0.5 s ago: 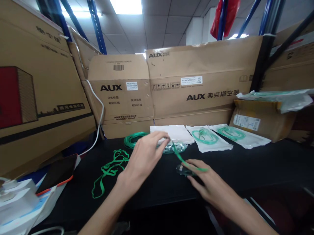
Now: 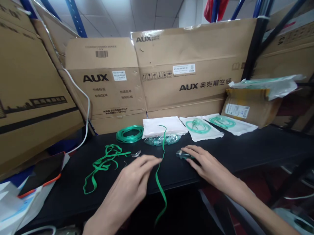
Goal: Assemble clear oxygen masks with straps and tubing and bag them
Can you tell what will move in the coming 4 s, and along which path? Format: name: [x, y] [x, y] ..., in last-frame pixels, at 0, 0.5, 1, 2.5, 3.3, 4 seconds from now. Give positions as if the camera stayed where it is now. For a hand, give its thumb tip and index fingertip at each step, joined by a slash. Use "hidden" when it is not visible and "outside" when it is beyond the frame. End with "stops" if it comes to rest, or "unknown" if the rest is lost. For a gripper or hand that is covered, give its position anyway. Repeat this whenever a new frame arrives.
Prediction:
clear oxygen mask: [184, 155] [184, 154] [184, 154] [175, 162] [174, 170] [175, 176]
green elastic strap: [158, 172] [167, 174] [158, 165] [147, 162] stops
left hand: [148, 168]/[161, 162] [154, 198]/[173, 199] [153, 172]/[155, 174] [163, 166]/[166, 170] [161, 167]/[165, 168] [162, 172]/[168, 174]
right hand: [188, 159]/[181, 150] [189, 158]/[181, 149] [188, 158]/[180, 148] [178, 161]/[172, 153] [174, 176]/[170, 166] [172, 170]/[171, 172]

